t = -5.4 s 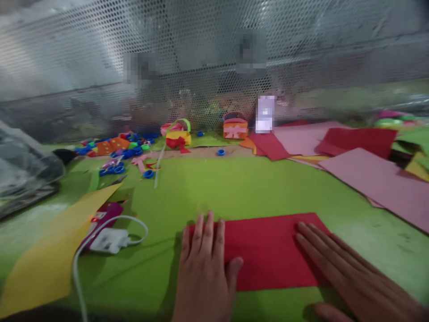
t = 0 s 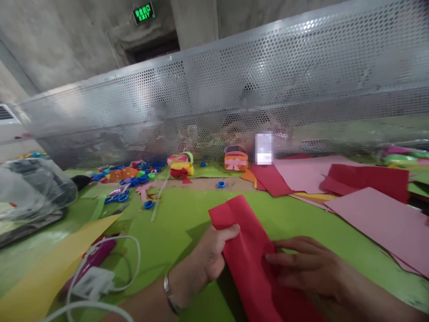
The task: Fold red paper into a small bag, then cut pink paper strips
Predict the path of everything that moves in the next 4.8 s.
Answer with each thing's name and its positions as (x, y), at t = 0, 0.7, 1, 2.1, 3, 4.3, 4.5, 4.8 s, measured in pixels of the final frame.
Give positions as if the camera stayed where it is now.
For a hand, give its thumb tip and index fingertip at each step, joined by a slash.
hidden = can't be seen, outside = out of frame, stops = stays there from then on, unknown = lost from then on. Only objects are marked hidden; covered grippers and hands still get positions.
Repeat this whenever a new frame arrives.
creased red paper sheet: (257, 264) (277, 289) (261, 283) (271, 288) (274, 288) (291, 295) (290, 295) (289, 291)
left hand: (245, 224)/(247, 221) (255, 229)/(250, 225) (248, 224)/(251, 227) (243, 251)/(243, 227) (257, 242)/(255, 223) unknown
right hand: (291, 284)/(274, 287) (294, 281)/(271, 230) (287, 304)/(267, 237) (289, 255)/(275, 226) (294, 243)/(282, 226) (320, 275)/(283, 229) (322, 276)/(285, 229) (317, 268)/(301, 242)

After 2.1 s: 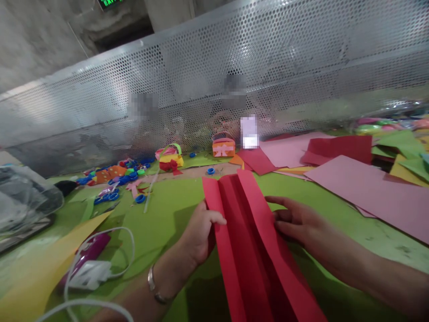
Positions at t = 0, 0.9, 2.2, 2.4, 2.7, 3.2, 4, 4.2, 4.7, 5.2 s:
creased red paper sheet: (255, 250) (257, 250) (273, 253) (271, 253) (270, 249) (259, 247) (240, 216) (242, 190) (246, 209) (267, 241)
left hand: (228, 223)/(228, 204) (240, 214)/(240, 199) unknown
right hand: (269, 221)/(259, 200) (271, 208)/(265, 199) (295, 232)/(265, 201) (296, 233)/(268, 201) (293, 227)/(280, 208) (280, 216)/(277, 206) (275, 206)/(270, 203) (271, 205)/(280, 215) (272, 221)/(276, 217) (275, 206)/(279, 206)

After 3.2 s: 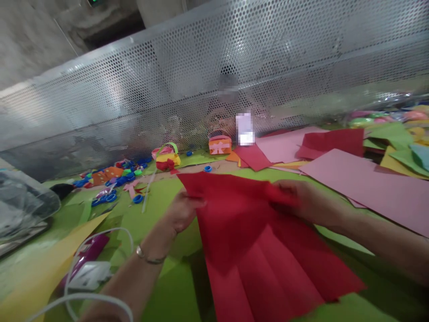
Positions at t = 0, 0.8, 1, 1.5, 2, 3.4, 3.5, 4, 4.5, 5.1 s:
creased red paper sheet: (255, 241) (236, 212) (238, 186) (242, 205) (263, 235) (266, 254) (266, 254) (266, 251) (266, 249) (266, 247)
left hand: (213, 204)/(209, 195) (224, 217)/(224, 210) (210, 190)/(211, 194) (217, 199)/(212, 192) (224, 209)/(219, 214) (219, 220)/(216, 224) (219, 220)/(216, 223) (217, 219)/(215, 222) (236, 225)/(247, 222) (263, 228)/(273, 219)
right hand: (274, 211)/(271, 201) (269, 201)/(265, 198) (266, 200)/(275, 210) (267, 216)/(271, 212) (270, 201)/(274, 201) (283, 200)/(274, 205) (284, 200)/(274, 205) (279, 204)/(273, 213) (278, 205)/(275, 214) (282, 200)/(272, 209)

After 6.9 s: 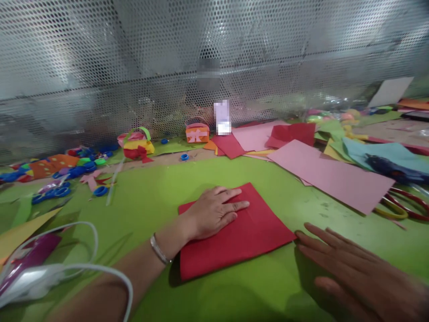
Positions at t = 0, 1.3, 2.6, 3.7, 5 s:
creased red paper sheet: (233, 230) (235, 207) (248, 219) stops
left hand: (238, 213)/(248, 204) (193, 188)/(198, 189) (199, 257)/(183, 230) (301, 269)/(268, 229) (235, 240)/(224, 205)
right hand: (319, 279)/(292, 245) (253, 164)/(255, 170) (227, 190)/(229, 195) (224, 192)/(228, 191) (225, 192)/(229, 192)

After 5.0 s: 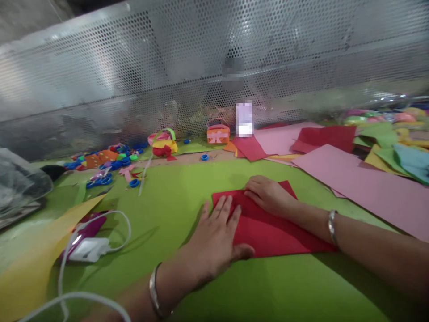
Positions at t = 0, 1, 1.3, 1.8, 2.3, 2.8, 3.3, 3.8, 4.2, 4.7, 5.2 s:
creased red paper sheet: (267, 222) (261, 221) (263, 222) (262, 217) (261, 218) (257, 215) (258, 216) (259, 215) (260, 222) stops
left hand: (253, 241)/(242, 205) (248, 244)/(243, 208) (245, 245)/(246, 209) (254, 247)/(251, 245) (234, 245)/(239, 255) (235, 242)/(228, 260) (235, 246)/(227, 260) (232, 244)/(230, 245) (266, 254)/(278, 243) (225, 271)/(232, 251) (202, 279)/(218, 265)
right hand: (243, 193)/(248, 193) (351, 234)/(355, 236) (340, 257)/(300, 242) (333, 249)/(307, 247) (298, 249)/(293, 258) (294, 239)/(301, 258) (293, 245)/(304, 261) (314, 235)/(318, 251) (320, 246)/(316, 252) unknown

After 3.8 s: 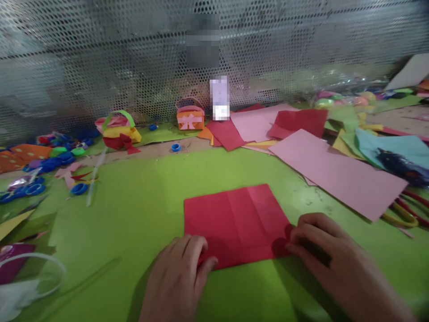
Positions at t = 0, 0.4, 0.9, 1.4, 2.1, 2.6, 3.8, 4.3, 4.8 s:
creased red paper sheet: (236, 226) (237, 230) (235, 241) (234, 238) (230, 226) (228, 229) (231, 226) stops
left hand: (208, 256)/(206, 256) (244, 265)/(256, 248) (200, 296)/(208, 264) (170, 316)/(192, 285) (218, 284)/(226, 252) (218, 284)/(225, 252) (269, 309)/(281, 280) (262, 297)/(269, 263) (194, 274)/(186, 247)

